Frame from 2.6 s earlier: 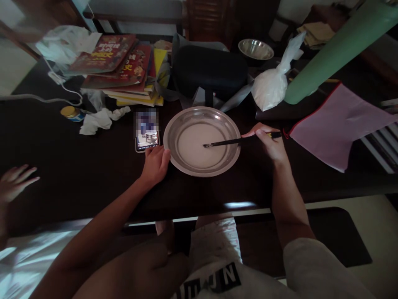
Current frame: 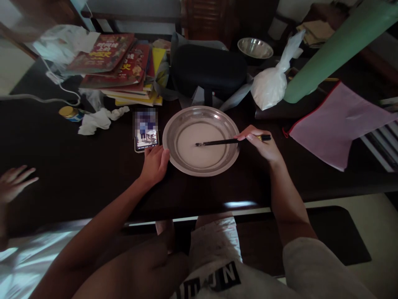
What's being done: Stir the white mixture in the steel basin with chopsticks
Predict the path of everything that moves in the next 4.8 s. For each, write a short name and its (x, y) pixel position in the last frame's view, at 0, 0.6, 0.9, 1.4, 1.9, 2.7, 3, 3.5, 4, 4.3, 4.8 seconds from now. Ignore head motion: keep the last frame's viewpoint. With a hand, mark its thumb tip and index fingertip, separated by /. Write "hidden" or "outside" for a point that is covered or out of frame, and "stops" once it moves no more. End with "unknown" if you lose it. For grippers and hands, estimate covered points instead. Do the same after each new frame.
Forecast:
pair of black chopsticks: (234, 141) (238, 145) (242, 143) (233, 142) (243, 141) (235, 144) (239, 144) (237, 139) (240, 144) (241, 143) (235, 139)
right hand: (247, 136)/(239, 139) (251, 132)/(242, 138) (254, 131)/(245, 136) (247, 136)/(239, 139) (254, 130)/(245, 135) (249, 134)/(240, 138) (251, 133)/(242, 138) (249, 134)/(241, 137) (252, 133)/(242, 138) (253, 131)/(244, 137) (248, 134)/(241, 137)

